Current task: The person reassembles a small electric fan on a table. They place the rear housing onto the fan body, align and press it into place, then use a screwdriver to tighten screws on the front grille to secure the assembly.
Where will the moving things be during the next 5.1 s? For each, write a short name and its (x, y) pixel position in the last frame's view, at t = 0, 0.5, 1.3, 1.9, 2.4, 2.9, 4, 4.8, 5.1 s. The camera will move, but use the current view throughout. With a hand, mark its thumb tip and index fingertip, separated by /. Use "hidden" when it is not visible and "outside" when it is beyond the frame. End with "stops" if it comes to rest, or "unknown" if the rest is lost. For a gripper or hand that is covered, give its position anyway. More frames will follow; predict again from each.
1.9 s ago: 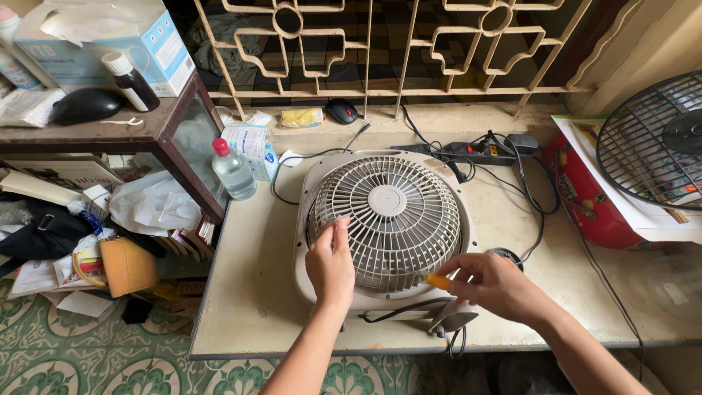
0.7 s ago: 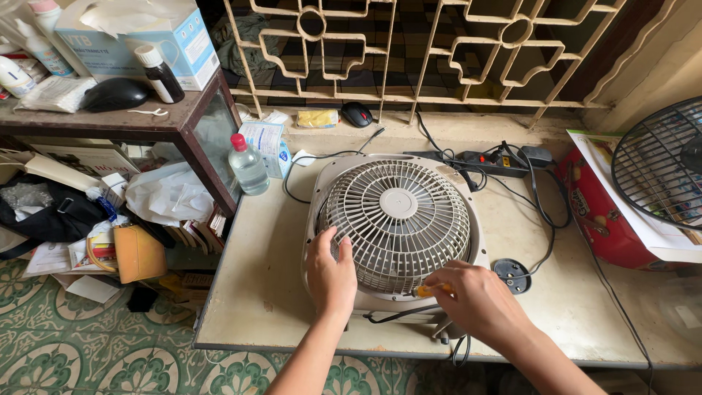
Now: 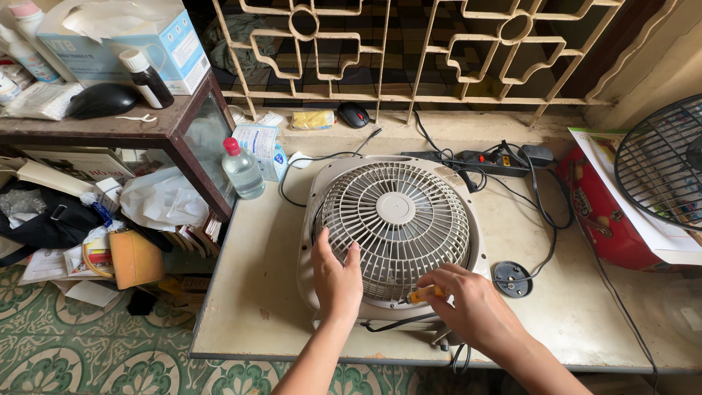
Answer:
small screwdriver with orange-yellow handle: (420, 295) (412, 294) (412, 295) (408, 294) (406, 297) stops
right hand: (425, 295)/(421, 279) (415, 298)/(409, 281) (419, 298)/(411, 280) (412, 301)/(403, 281) (413, 304)/(404, 287) (410, 304)/(399, 282) (403, 302)/(414, 292) (407, 305)/(422, 298) (418, 304)/(419, 297)

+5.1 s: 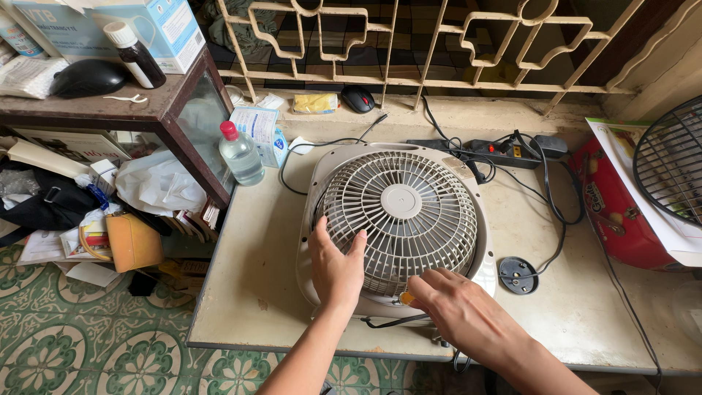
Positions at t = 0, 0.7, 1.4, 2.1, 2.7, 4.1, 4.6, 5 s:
right hand: (422, 304)/(424, 297) (428, 303)/(417, 291) (430, 306)/(414, 293) (412, 299)/(408, 269) (407, 295)/(422, 296) (426, 303)/(411, 292) (426, 304)/(404, 291) (424, 309)/(413, 301)

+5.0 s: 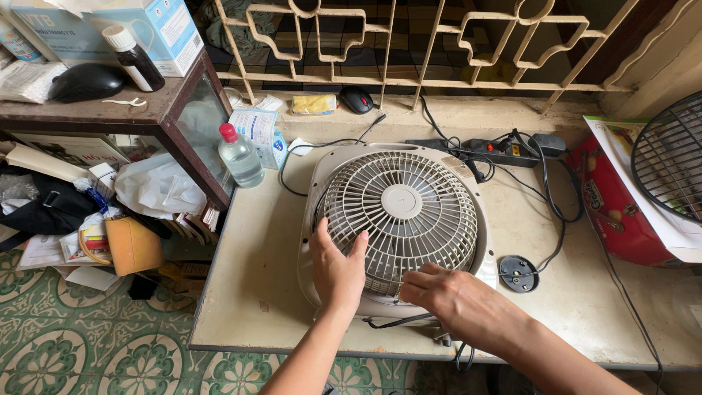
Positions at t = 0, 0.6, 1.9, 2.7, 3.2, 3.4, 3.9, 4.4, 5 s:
right hand: (424, 307)/(413, 300) (422, 300)/(410, 299) (405, 295)/(400, 265) (413, 296)/(419, 288) (420, 293)/(415, 284) (420, 293)/(414, 283) (424, 296)/(408, 283) (426, 306)/(413, 296) (403, 295)/(403, 278)

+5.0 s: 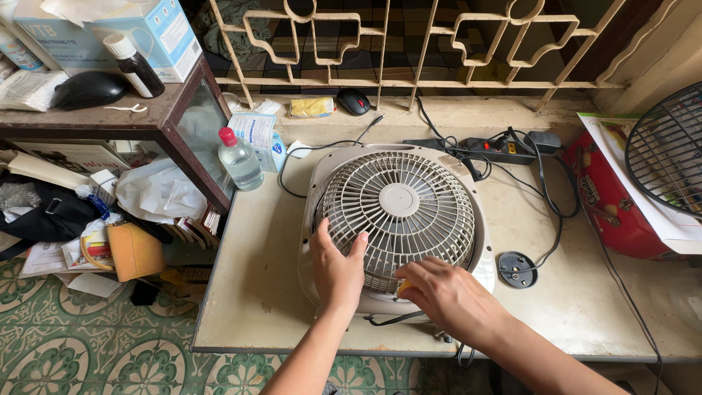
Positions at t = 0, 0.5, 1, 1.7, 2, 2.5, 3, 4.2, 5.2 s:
right hand: (401, 293)/(401, 276) (401, 290)/(406, 255) (401, 287)/(418, 284) (405, 298)/(418, 289) (410, 294)/(415, 287) (421, 294)/(411, 286) (417, 294)/(406, 287) (400, 294)/(400, 277) (422, 285)/(399, 284)

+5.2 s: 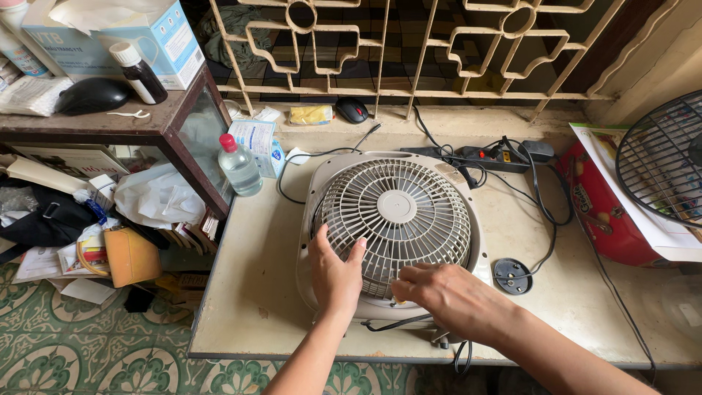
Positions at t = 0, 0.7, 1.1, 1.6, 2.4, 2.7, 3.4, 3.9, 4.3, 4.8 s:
right hand: (421, 290)/(399, 289) (404, 304)/(400, 293) (402, 298)/(394, 289) (428, 301)/(390, 293) (414, 300)/(385, 284) (417, 296)/(394, 272) (398, 296)/(398, 286) (397, 300)/(405, 283) (406, 300)/(406, 287) (419, 290)/(407, 285)

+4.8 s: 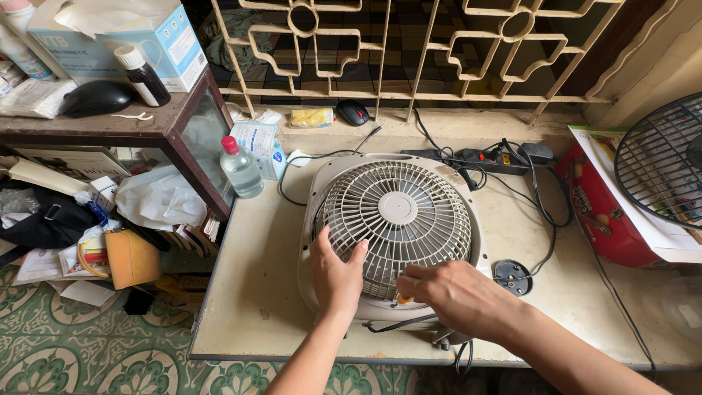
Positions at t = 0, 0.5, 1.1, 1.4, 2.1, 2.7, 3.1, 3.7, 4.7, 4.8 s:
right hand: (420, 292)/(408, 286) (418, 297)/(398, 290) (405, 298)/(390, 279) (405, 296)/(399, 272) (413, 298)/(402, 285) (429, 294)/(401, 292) (430, 293)/(403, 295) (404, 301)/(405, 294) (395, 284)/(423, 287) (397, 290)/(420, 284)

